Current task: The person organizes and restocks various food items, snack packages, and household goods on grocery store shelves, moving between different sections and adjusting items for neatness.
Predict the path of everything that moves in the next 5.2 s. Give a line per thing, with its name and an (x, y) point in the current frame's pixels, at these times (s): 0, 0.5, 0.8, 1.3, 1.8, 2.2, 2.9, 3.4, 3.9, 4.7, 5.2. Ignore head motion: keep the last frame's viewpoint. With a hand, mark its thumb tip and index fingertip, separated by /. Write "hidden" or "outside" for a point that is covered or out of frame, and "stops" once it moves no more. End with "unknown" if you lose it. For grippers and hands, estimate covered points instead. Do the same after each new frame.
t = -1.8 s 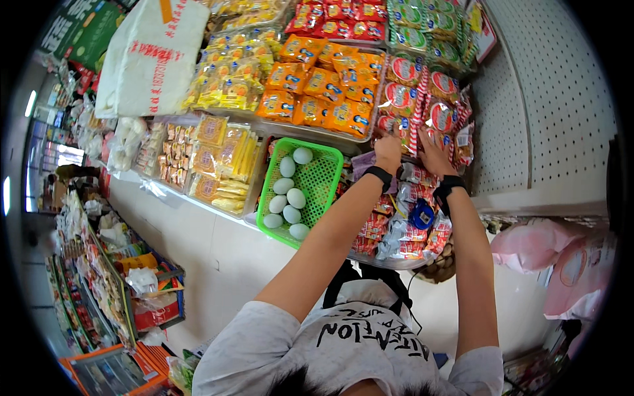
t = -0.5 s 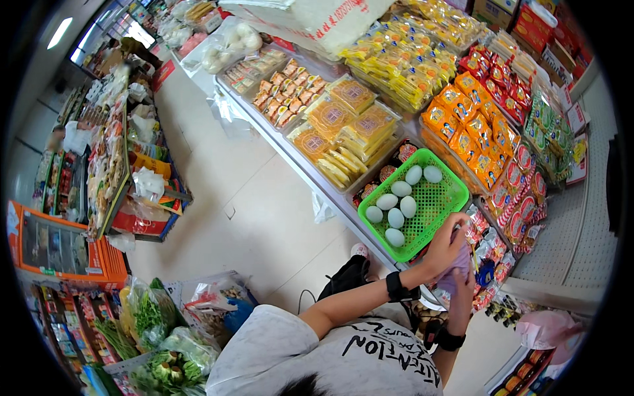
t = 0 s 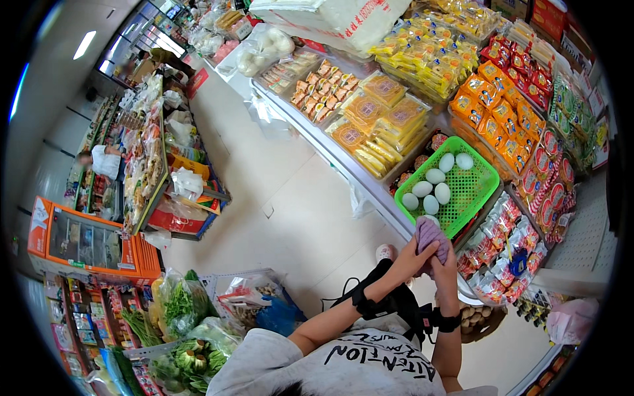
purple cloth: (430, 241) (377, 208) (319, 173) (306, 148) (317, 113) (326, 94) (321, 85) stops
yellow cake packet: (404, 114) (404, 114) (404, 114) (404, 114) (404, 114) (403, 116) (353, 98) (357, 109) (343, 126) stops
left hand: (437, 242)/(432, 229) (372, 202)/(377, 196) (317, 166)/(319, 169) (307, 140)/(307, 144) (319, 107)/(320, 109) (331, 98)/(323, 88) (342, 96)/(352, 95) (350, 92)/(358, 97) (331, 117)/(345, 115) (382, 97)/(378, 90) (382, 100)/(379, 92)
right hand: (432, 252)/(438, 239) (380, 229)/(380, 224) (348, 194)/(350, 189) (407, 137)/(415, 137) (408, 129)/(419, 135) (405, 131)/(407, 139) (359, 111)/(367, 107) (361, 114)/(369, 114) (353, 131)/(360, 130) (408, 143)/(422, 138) (401, 122)/(410, 123)

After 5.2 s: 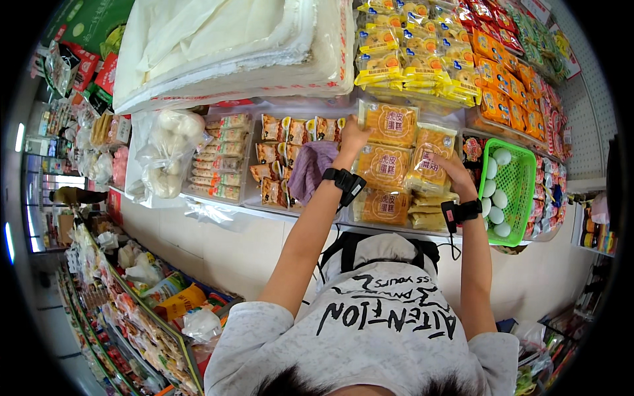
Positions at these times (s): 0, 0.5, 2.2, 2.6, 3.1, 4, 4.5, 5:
purple cloth: (311, 169) (311, 169) (311, 169) (311, 169) (311, 169) (322, 169) (256, 158) (249, 158)
stack of four yellow cake packets: (432, 158) (471, 161) (448, 181) (445, 183) (436, 185) (406, 181) (364, 171) (302, 139)
yellow cake packet: hidden hidden (402, 166) (397, 167) (393, 178) (380, 183) (335, 176) hidden
left hand: (372, 128)/(357, 118) (368, 127)/(354, 117) (394, 168)/(384, 167) (389, 168)/(373, 175) (378, 166)/(376, 180) (327, 142)/(315, 132) (245, 160)/(237, 149) (290, 167)/(280, 160)
right hand: (434, 155)/(433, 146) (471, 193)/(485, 172) (468, 201)/(464, 187) (464, 196)/(457, 186) (456, 193)/(450, 183) (432, 174)/(418, 171) (378, 163)/(370, 163) (317, 147)/(326, 134)

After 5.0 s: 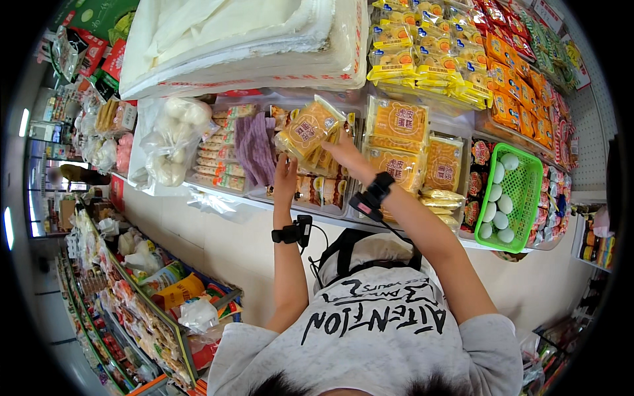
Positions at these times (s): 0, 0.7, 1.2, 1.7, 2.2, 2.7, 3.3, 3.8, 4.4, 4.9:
stack of yellow cake packets: (398, 123) (398, 123) (395, 120) (433, 144) (513, 122) (515, 62) (505, 61) stops
stack of yellow cake packets: (394, 166) (394, 166) (394, 166) (394, 166) (394, 166) (394, 166) (394, 166) (393, 174) (368, 155) (323, 193)
left hand: (298, 159)/(288, 152) (362, 145)/(352, 129) (377, 128)/(369, 122) (405, 143)/(391, 131) (401, 137)/(407, 127) (361, 147)/(367, 145) (379, 157)/(375, 143) (392, 178)/(392, 154) (357, 176)/(354, 149) (306, 196)/(311, 177)
right hand: (326, 140)/(336, 128) (420, 124)/(428, 132) (416, 123)/(431, 122) (457, 159)/(448, 150) (532, 156)/(519, 140) (526, 71)/(522, 72) (471, 126)/(482, 110) (408, 184)/(409, 153) (424, 154)/(430, 137) (390, 207)/(389, 184)

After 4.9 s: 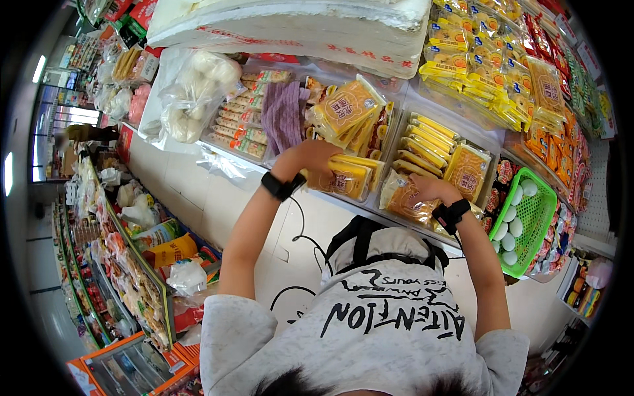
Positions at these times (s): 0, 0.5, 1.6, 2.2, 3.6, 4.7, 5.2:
stack of yellow cake packets: (408, 198) (412, 162) (349, 154) stops
thick bundle of yellow cake packets: (451, 226) (451, 226) (451, 226) (451, 226) (451, 226) (450, 216) (461, 217)
left hand: (328, 176)/(336, 158) (337, 152)/(341, 141) (163, 296)/(180, 292) (153, 285)/(159, 274) (313, 150)/(378, 148) (419, 212)/(427, 199) (419, 212)/(428, 198)
right hand: (408, 204)/(410, 181) (420, 168)/(416, 149) (453, 232)/(455, 194) (452, 238)/(446, 198) (454, 226)/(454, 214) (461, 220)/(460, 216) (488, 222)/(486, 214)

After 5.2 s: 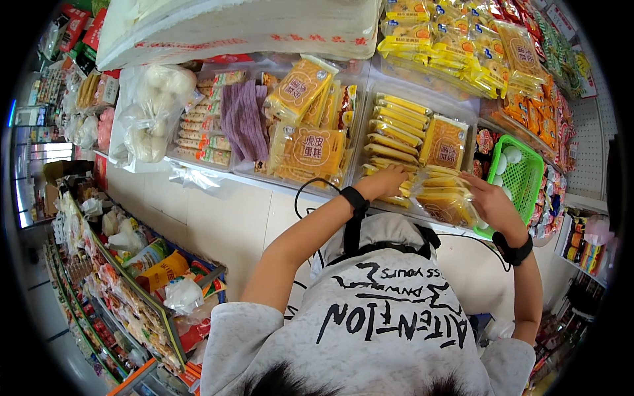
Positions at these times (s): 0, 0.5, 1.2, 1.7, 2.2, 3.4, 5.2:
thick bundle of yellow cake packets: (445, 196) (453, 140) (474, 8) (475, 14) stops
thin stack of yellow cake packets: (445, 145) (445, 145) (445, 145) (445, 145) (441, 146) (533, 78) (524, 44)
left hand: (400, 194)/(407, 178) (399, 123)/(421, 131) (442, 48)/(461, 50) (397, 128)/(405, 124) (388, 143)/(394, 139) (397, 143)/(405, 144) (415, 167)/(421, 165)
right hand: (475, 197)/(472, 190) (494, 143)/(484, 148) (501, 37)/(496, 34) (516, 85)/(503, 74) (444, 163)/(436, 165) (551, 112)/(553, 108) (417, 169)/(424, 165)

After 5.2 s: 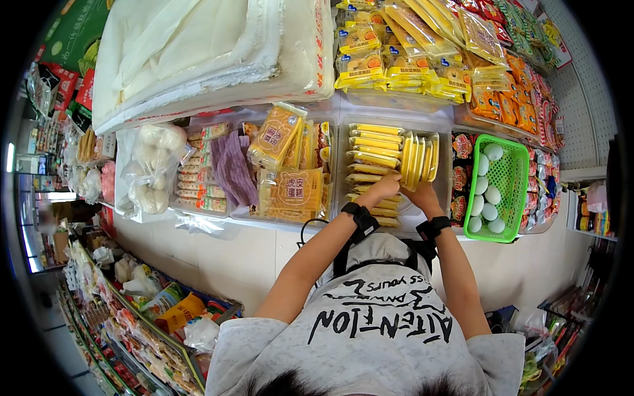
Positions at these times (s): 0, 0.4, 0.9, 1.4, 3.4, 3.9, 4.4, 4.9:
bunch of five yellow cake packets: (419, 160) (422, 161) (421, 159) (426, 168) (517, 85) stops
yellow cake packet: hidden hidden hidden hidden (425, 149) (426, 189) (418, 173) (409, 175)
left hand: (400, 187)/(406, 183) (397, 187)/(405, 180) (395, 188)/(405, 181) (390, 181)/(395, 176) (403, 203)/(401, 203) (477, 313)/(491, 306) outside/(422, 390) outside
right hand: (402, 188)/(410, 182) (399, 187)/(407, 192) (405, 181)/(406, 190) (433, 180)/(439, 198) (420, 167)/(431, 157) (436, 191)/(439, 174) (419, 186)/(423, 159) (404, 176)/(404, 158)

